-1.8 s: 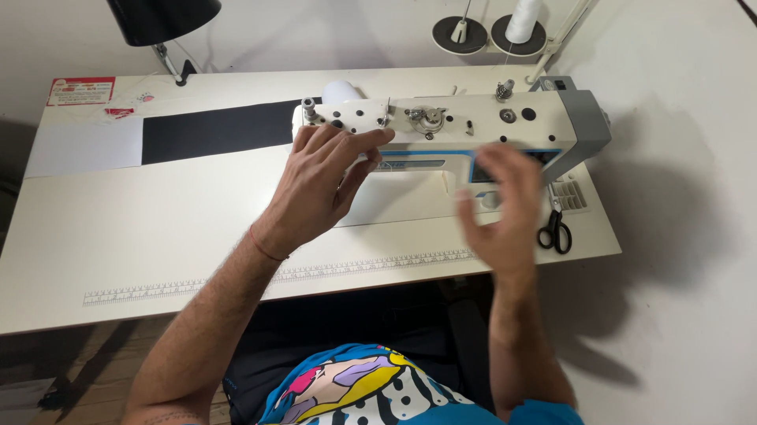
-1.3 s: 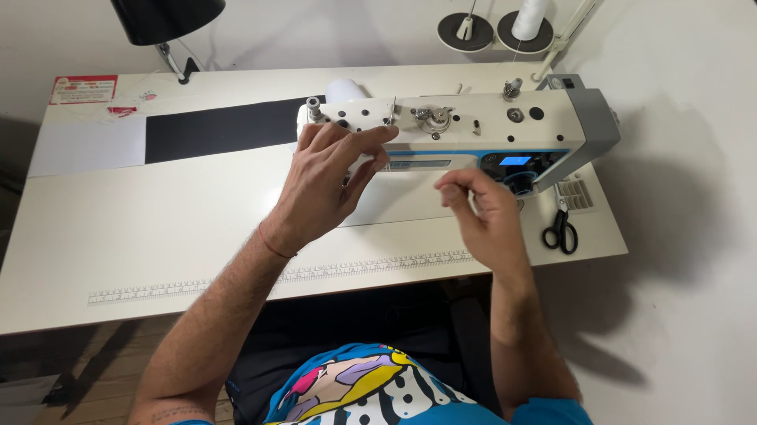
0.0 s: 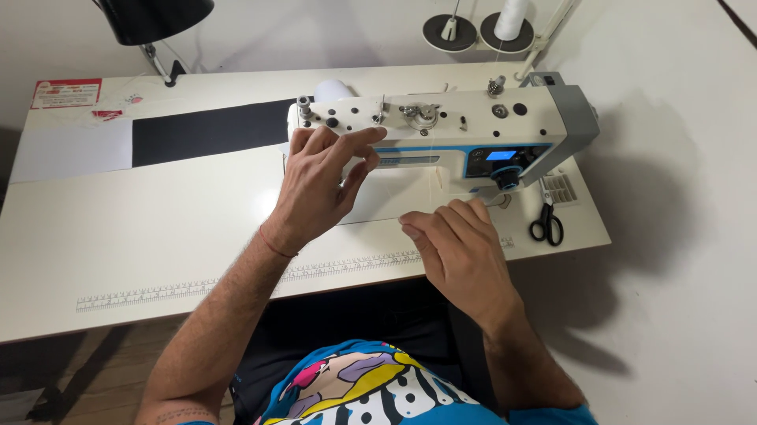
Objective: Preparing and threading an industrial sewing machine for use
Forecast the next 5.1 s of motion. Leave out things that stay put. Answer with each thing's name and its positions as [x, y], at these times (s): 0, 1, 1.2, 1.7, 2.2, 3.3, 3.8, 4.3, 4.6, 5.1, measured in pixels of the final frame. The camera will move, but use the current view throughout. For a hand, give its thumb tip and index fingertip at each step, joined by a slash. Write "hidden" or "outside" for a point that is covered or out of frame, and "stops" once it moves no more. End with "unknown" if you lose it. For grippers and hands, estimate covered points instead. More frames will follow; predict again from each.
white sewing thread: [410, 183] [423, 182] [436, 173] [457, 170] [460, 170] [462, 165] [457, 179] [450, 168] [449, 165] [451, 161]
left hand: [367, 161]/[384, 138] [373, 166]/[386, 145] [373, 164]/[383, 143] [375, 163]/[386, 141] [375, 163]/[387, 141] [432, 213]/[437, 188] [427, 219]/[417, 196] [426, 208]/[418, 204] [428, 208]/[423, 204] [432, 181]/[436, 168]
right hand: [406, 228]/[403, 222] [412, 235]/[410, 230] [423, 238]/[427, 231] [449, 234]/[467, 226] [463, 222]/[483, 218] [463, 204]/[472, 206] [457, 192]/[464, 194] [449, 195]/[450, 191] [449, 190]/[450, 190] [456, 182]/[456, 183]

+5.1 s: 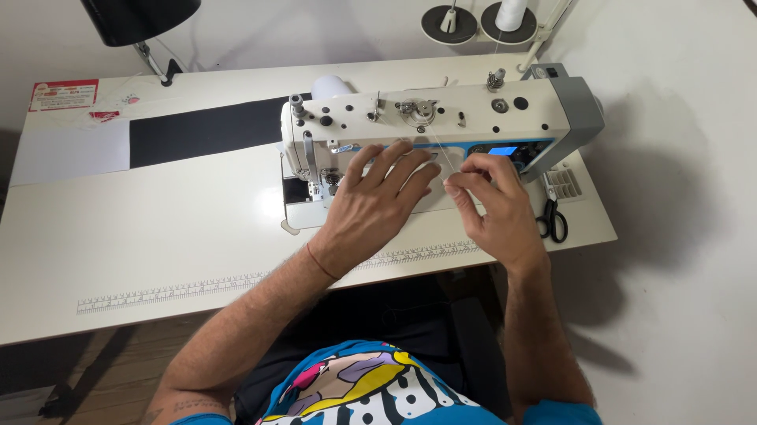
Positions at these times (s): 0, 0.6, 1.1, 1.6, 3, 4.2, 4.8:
black-handled scissors: [552, 209] [552, 209] [552, 209] [552, 209] [679, 265] [444, 207] [424, 175]
white sewing thread: [447, 159] [439, 152] [427, 143] stops
left hand: [427, 181]/[432, 167] [429, 167]/[427, 171] [426, 159]/[426, 160] [416, 155]/[420, 170] [411, 157]/[411, 176] [423, 164]/[415, 186] [423, 185]/[417, 205]
right hand: [454, 181]/[453, 182] [444, 174]/[443, 172] [436, 147]/[430, 145] [453, 151]/[446, 139] [725, 267]/[718, 263] [451, 220]/[432, 223] [425, 198]/[411, 201]

